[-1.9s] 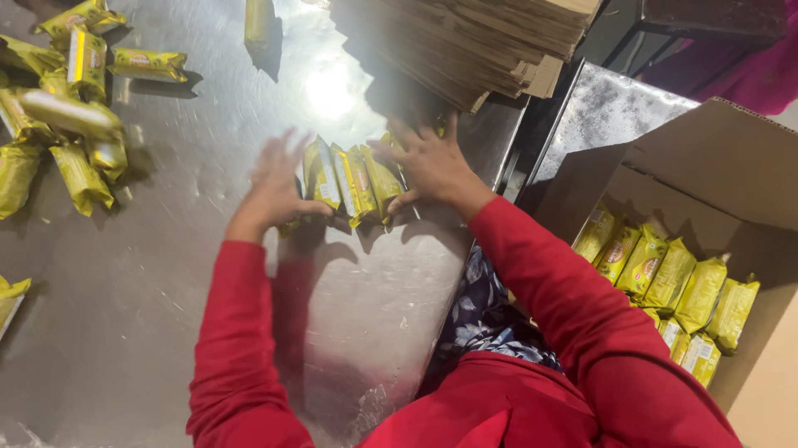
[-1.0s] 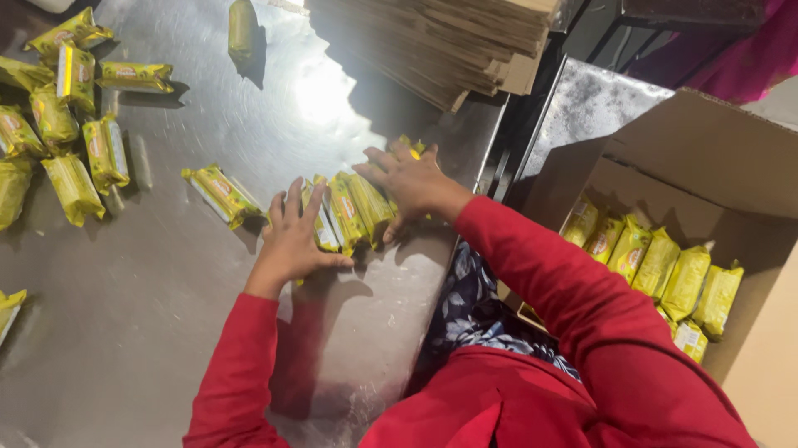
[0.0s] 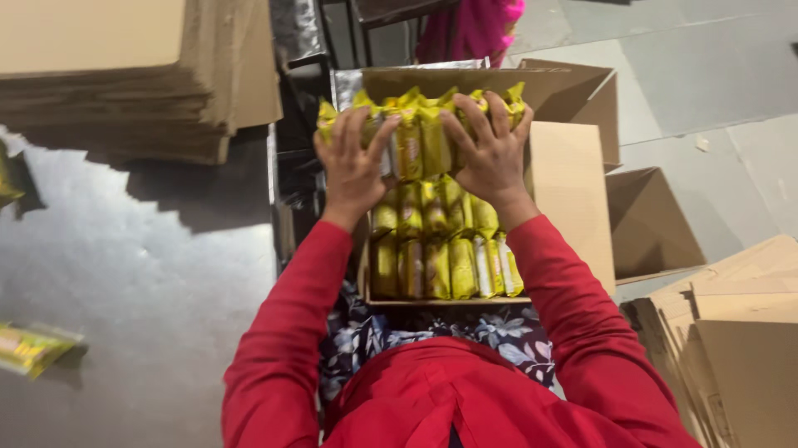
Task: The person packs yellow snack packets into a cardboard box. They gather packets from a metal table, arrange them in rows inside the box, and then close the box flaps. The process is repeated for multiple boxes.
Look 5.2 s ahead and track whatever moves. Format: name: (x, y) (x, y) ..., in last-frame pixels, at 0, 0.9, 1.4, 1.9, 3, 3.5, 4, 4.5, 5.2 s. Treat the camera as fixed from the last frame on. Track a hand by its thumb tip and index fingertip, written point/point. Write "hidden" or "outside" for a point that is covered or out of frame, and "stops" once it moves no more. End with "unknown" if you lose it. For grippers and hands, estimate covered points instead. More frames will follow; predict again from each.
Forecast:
row of yellow snack packets: (418, 137) (442, 152) (452, 137) (458, 152) stops
flat cardboard sheet: (87, 31) (87, 31) (87, 31) (87, 31) (87, 31) (87, 31) (87, 31) (87, 31) outside
small pink tool: hidden hidden hidden outside hidden hidden outside (5, 105) outside
left hand: (373, 165)/(394, 118) (428, 185)/(430, 130) (448, 175)/(440, 136) (416, 122)/(426, 102) outside outside outside (17, 114)/(7, 115) outside
right hand: (460, 157)/(446, 113) (451, 173)/(461, 123) (445, 177)/(451, 136) (464, 163)/(474, 130) (468, 171)/(479, 135) (466, 164)/(478, 131) (466, 163)/(475, 131) (471, 169)/(481, 136) (192, 75)/(168, 7)

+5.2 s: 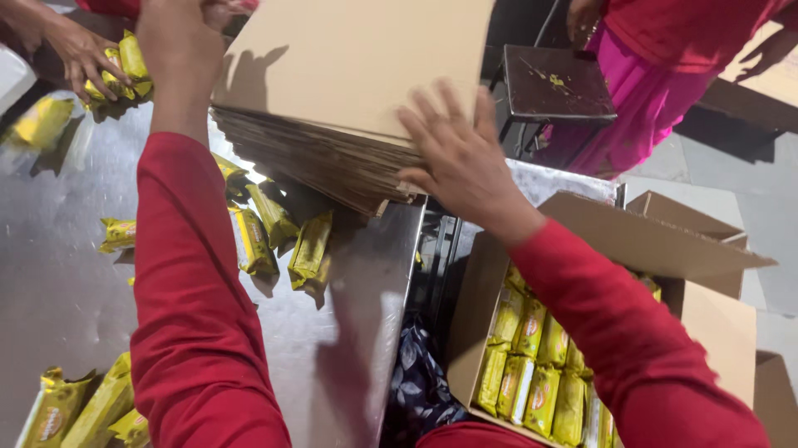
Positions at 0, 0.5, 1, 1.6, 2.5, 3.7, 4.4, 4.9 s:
cardboard box of snack packets: (586, 342) (586, 342) (586, 342) (586, 342) (591, 288) (584, 289) (580, 308) (602, 292)
flat cardboard sheet: (362, 60) (493, 174) (619, 284) (561, 311) hidden hidden hidden hidden
small pink tool: (239, 6) (314, 11) hidden hidden (305, 22) hidden hidden hidden
left hand: (220, 17)/(219, 8) (292, 17)/(289, 9) (365, 103)/(360, 85) (565, 400)/(572, 360) (541, 372)/(567, 360) (508, 316)/(524, 332) (476, 353)/(482, 335) (536, 373)/(579, 345)

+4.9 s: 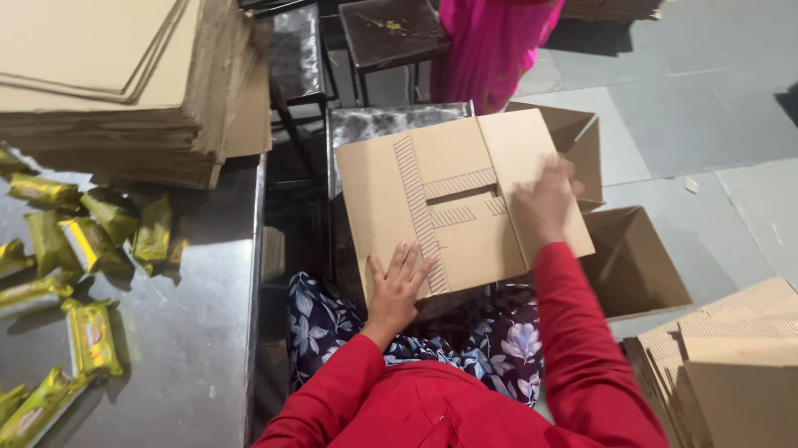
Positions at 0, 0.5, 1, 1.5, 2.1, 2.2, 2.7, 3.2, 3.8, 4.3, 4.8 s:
cardboard box of snack packets: (449, 205) (431, 199) (418, 197) stops
left hand: (408, 293)/(433, 255) (392, 281)/(413, 250) (417, 280)/(435, 233) (416, 287)/(434, 249) (423, 283)/(435, 252) (424, 282)/(434, 251) (406, 302)/(414, 259) (400, 313)/(413, 265) (400, 315)/(413, 265) (403, 312)/(422, 268) (410, 315)/(430, 273)
right hand: (515, 191)/(545, 161) (424, 240)/(437, 208) (441, 220)/(460, 184) (450, 226)/(466, 197) (424, 210)/(430, 181) (421, 219)/(427, 191) (425, 219)/(429, 192) (422, 222)/(427, 196) (414, 226)/(422, 196) (418, 210)/(425, 185) (415, 209)/(424, 187)

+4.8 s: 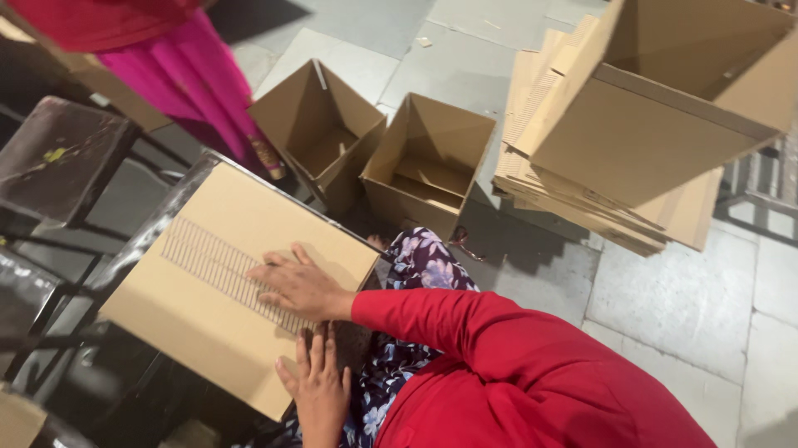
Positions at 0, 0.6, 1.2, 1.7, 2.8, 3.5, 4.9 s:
cardboard box of snack packets: (239, 286) (252, 282) (262, 294) (134, 244) (136, 225) (149, 195) (175, 213)
empty open cardboard box: (673, 97) (673, 97) (673, 97) (673, 97) (677, 129) (587, 166) outside
left hand: (348, 369)/(327, 326) (335, 361)/(329, 317) (340, 381)/(336, 341) (230, 309)/(225, 286) (216, 290)/(196, 259) (227, 259)/(206, 226) (264, 362)/(272, 343)
right hand: (260, 299)/(250, 272) (278, 268)/(261, 239) (374, 334)/(345, 318) (271, 276)/(226, 270) (660, 141)/(677, 107) (658, 161)/(644, 153) (505, 283)/(496, 284)

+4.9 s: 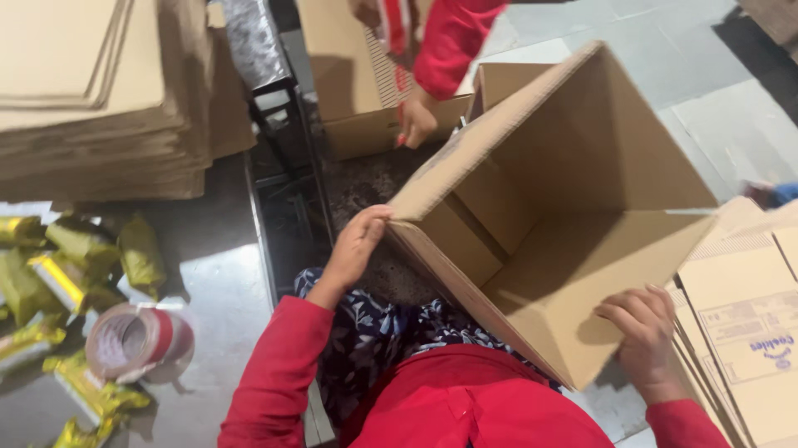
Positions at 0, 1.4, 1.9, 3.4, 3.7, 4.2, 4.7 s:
empty open cardboard box: (555, 218) (504, 245) (505, 240) (473, 215) (473, 219) (489, 221) (495, 227)
red and white tape roll: (137, 342) (169, 279) (128, 262) hidden hidden hidden hidden
small bunch of yellow snack packets: (94, 274) (94, 274) (41, 283) (54, 353) stops
left hand: (382, 220)/(392, 213) (205, 296)/(205, 269) (78, 286)/(46, 279) (64, 144)/(4, 114) (319, 257)/(298, 224) (363, 289)/(342, 257) (304, 247)/(275, 212)
right hand: (613, 315)/(603, 310) (607, 312)/(596, 300) (601, 318)/(589, 309) (537, 325)/(523, 324) (526, 331)/(511, 329) (579, 285)/(612, 250) (558, 317)/(602, 261)

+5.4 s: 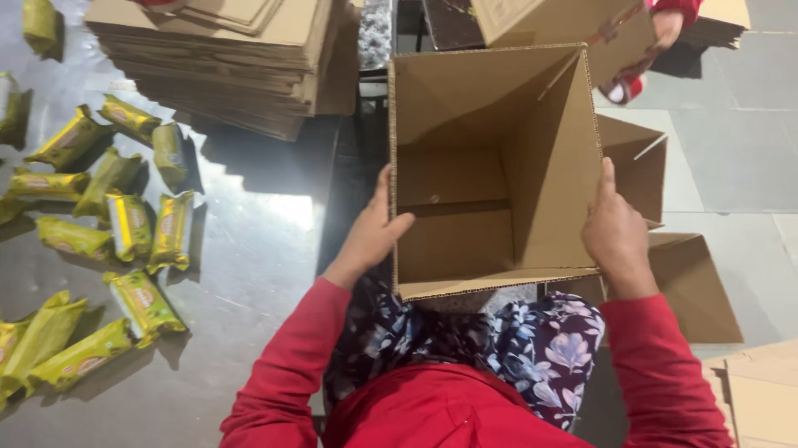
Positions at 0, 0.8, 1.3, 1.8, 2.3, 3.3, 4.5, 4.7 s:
empty open cardboard box: (493, 174) (476, 180) (477, 188) (501, 182) (474, 165) (475, 175) (491, 197) (483, 197)
left hand: (408, 213)/(379, 162) (391, 190)/(389, 146) (381, 199)/(388, 157) (402, 196)/(402, 172) (405, 180)/(397, 157) (436, 276)/(436, 250) (409, 288)/(421, 288) (408, 291)/(427, 266)
right hand: (591, 211)/(615, 160) (538, 234)/(570, 205) (549, 239)/(575, 201) (565, 232)/(600, 197) (565, 185)/(571, 165) (512, 267)/(504, 236) (551, 254)/(565, 228) (547, 247)/(570, 217)

